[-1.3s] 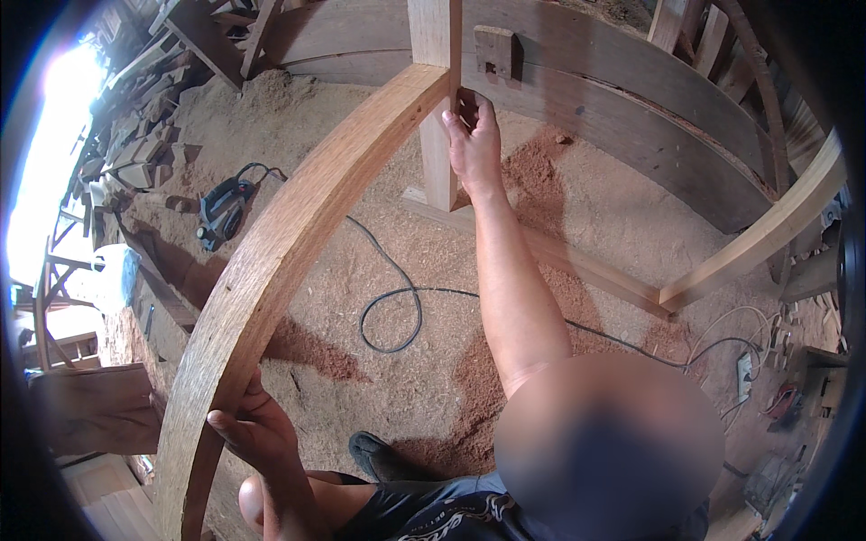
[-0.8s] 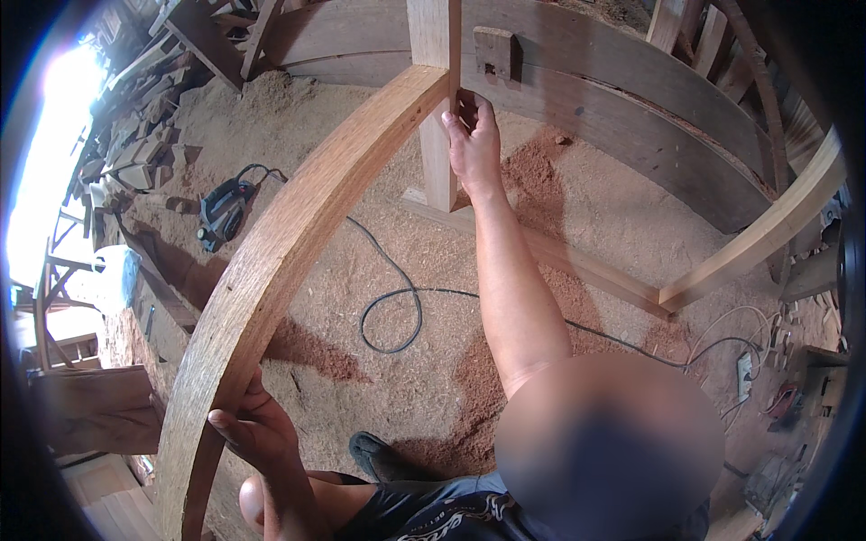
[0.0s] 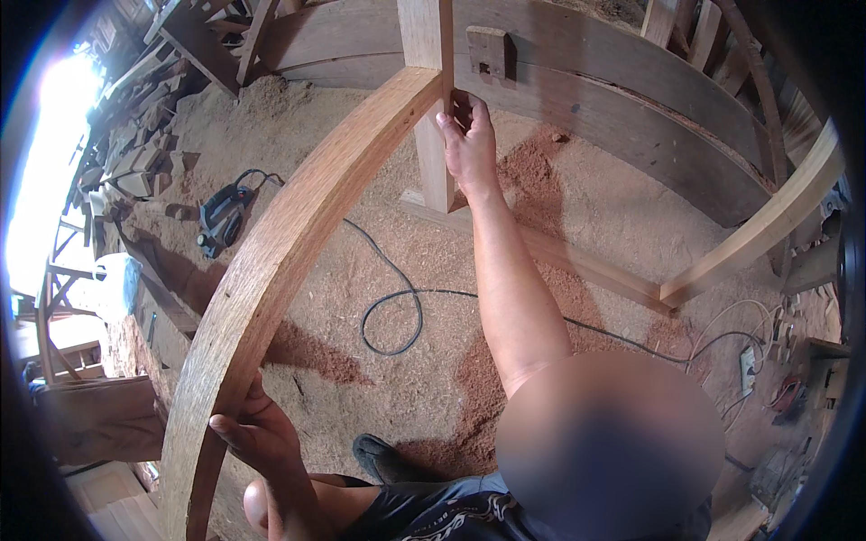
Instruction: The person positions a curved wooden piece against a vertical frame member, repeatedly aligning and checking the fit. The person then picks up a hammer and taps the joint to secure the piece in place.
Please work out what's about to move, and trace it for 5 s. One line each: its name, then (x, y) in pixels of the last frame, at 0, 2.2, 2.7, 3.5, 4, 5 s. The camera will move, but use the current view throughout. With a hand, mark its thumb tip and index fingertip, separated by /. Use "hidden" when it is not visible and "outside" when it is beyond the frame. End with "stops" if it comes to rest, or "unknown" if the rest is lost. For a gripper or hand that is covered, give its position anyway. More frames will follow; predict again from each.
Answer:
long wooden beam: (276, 254) (272, 251) (293, 212) (278, 235) (278, 240) (274, 272)
left hand: (210, 425)/(202, 371) (205, 427)/(203, 370) (236, 374)/(215, 368) (199, 417)/(202, 367) stops

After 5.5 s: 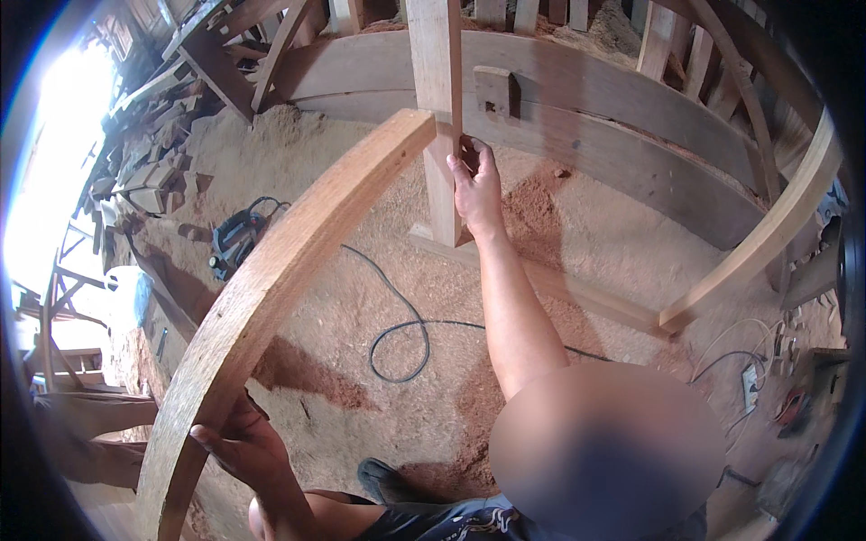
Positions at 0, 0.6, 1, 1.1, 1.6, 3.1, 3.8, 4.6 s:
long wooden beam: (268, 277) (267, 250) (253, 301) (253, 308) (250, 317) (245, 331) (262, 242) (264, 246)
left hand: (188, 432)/(188, 383) (173, 426)/(177, 371) (197, 432)/(192, 372) (202, 431)/(190, 371) (207, 425)/(200, 371) (221, 406)/(212, 356) (169, 426)/(176, 359) (170, 425)/(177, 359)

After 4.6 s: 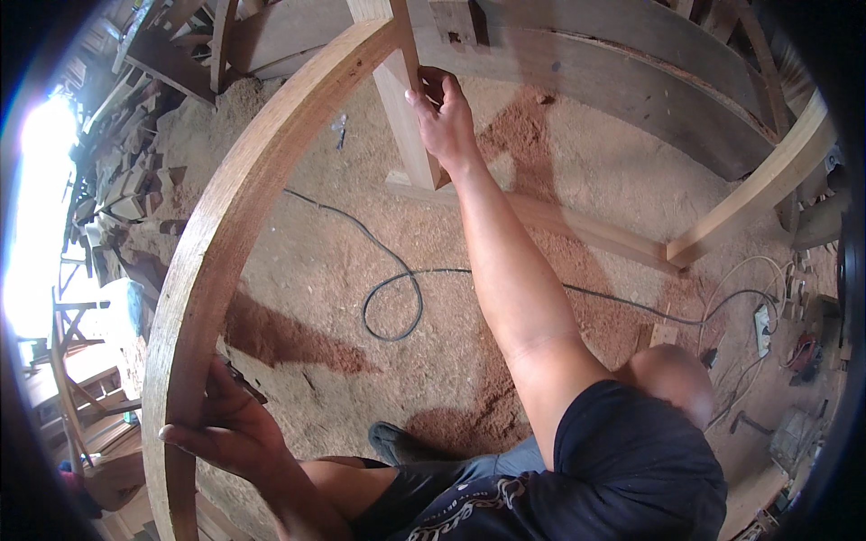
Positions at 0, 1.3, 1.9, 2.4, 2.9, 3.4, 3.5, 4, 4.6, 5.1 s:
long wooden beam: (221, 227) (221, 237) (224, 241) (229, 250) (233, 251) (231, 256) (230, 260) (232, 264) (233, 271) (235, 262)
left hand: (161, 433)/(159, 365) (168, 439)/(162, 369) (176, 442)/(166, 373) (179, 440)/(175, 370) (185, 439)/(176, 369) (186, 440)/(173, 373) (187, 441)/(173, 375) (190, 439)/(175, 373) stops
right hand: (411, 90)/(422, 71) (412, 91)/(424, 72) (412, 92)/(424, 73) (415, 92)/(425, 73) (416, 92)/(426, 73) (417, 92)/(425, 72) (416, 91)/(426, 72) (417, 110)/(434, 91) (429, 188)/(443, 162) (431, 191)/(444, 169)

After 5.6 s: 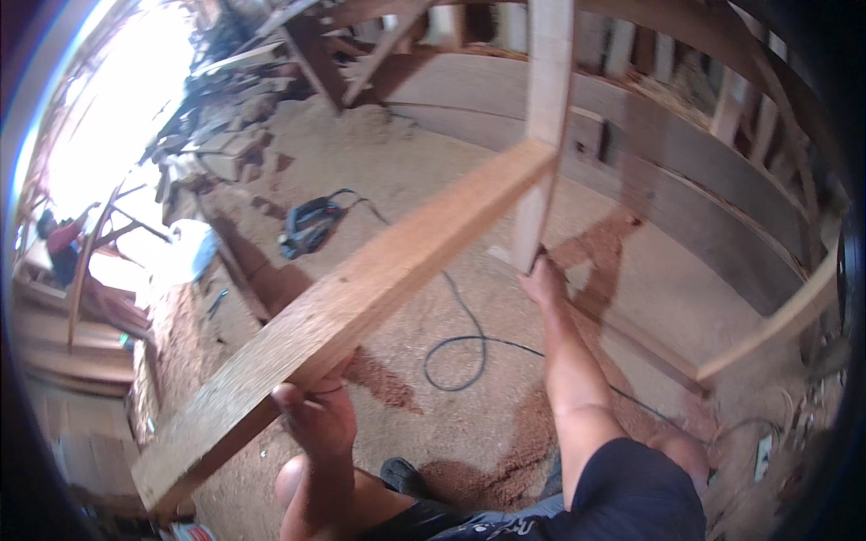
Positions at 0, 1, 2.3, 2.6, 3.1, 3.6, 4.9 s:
long wooden beam: (359, 291) (285, 345) (278, 338) (278, 336) (268, 343) (277, 340) (252, 345)
left hand: (267, 393)/(273, 335) (264, 343)/(259, 331) (256, 330)/(262, 335) (254, 330)/(261, 335) (240, 337)/(251, 342) (246, 330)/(256, 336) (247, 330)/(254, 341)
right hand: (526, 266)/(541, 247) (448, 329)/(440, 306) (447, 350)/(450, 331) (446, 344)/(463, 323) (448, 323)/(460, 297) (460, 337)/(468, 315) (482, 320)/(488, 323)

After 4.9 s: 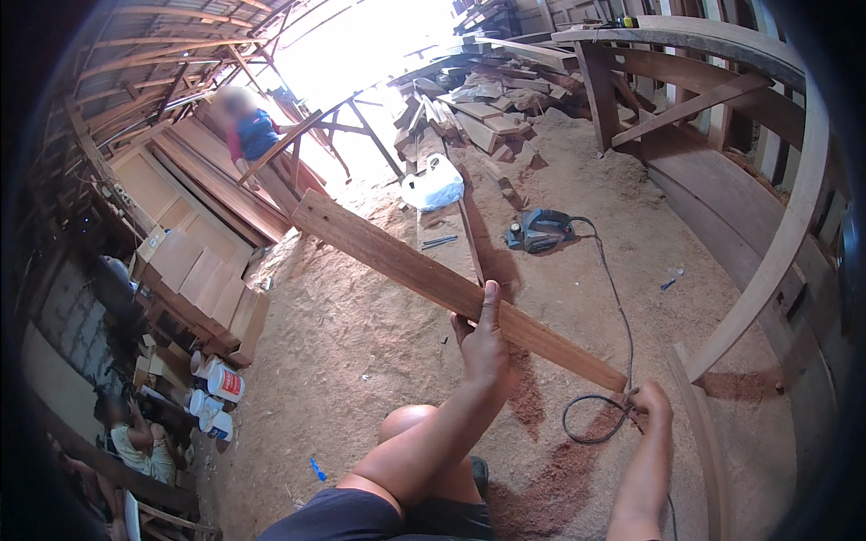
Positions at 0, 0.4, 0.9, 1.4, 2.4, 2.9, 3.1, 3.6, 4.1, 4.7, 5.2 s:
long wooden beam: (476, 300) (484, 307) (492, 310) (495, 310) (502, 313) (558, 350) (568, 369) (567, 371) (573, 371) (574, 374) (580, 376)
left hand: (489, 287)/(472, 298) (498, 294)/(482, 298) (506, 295)/(495, 299) (511, 297)/(501, 300) (516, 300)/(509, 307) (439, 261)/(447, 256) (411, 253)/(422, 251) (400, 248)/(427, 245) (401, 247)/(433, 240) (404, 243)/(437, 240) (404, 240)/(426, 234)
right hand: (625, 398)/(628, 404) (614, 374)/(612, 388) (606, 387)/(600, 406) (608, 390)/(600, 408) (550, 378)/(558, 340) (584, 407)/(584, 378) (588, 410)/(589, 385) (588, 413)/(587, 390) (592, 411)/(595, 390) (589, 413)/(592, 392) (586, 413)/(590, 393)

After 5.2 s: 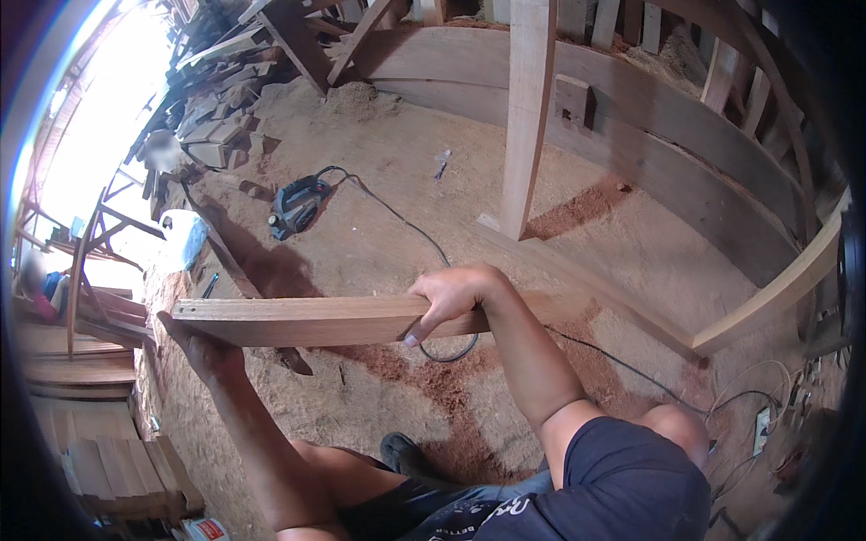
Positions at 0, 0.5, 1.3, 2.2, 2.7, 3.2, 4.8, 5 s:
long wooden beam: (386, 318) (391, 318) (392, 317) (602, 299) (718, 458) (720, 532) hidden hidden
left hand: (162, 319)/(181, 294) (166, 315)/(181, 294) (162, 313)/(175, 296) (261, 134)/(265, 122) unknown
right hand: (416, 347)/(415, 321) (417, 346)/(411, 319) (416, 347)/(406, 315) (593, 351)/(610, 309) (704, 495)/(722, 478) outside unknown

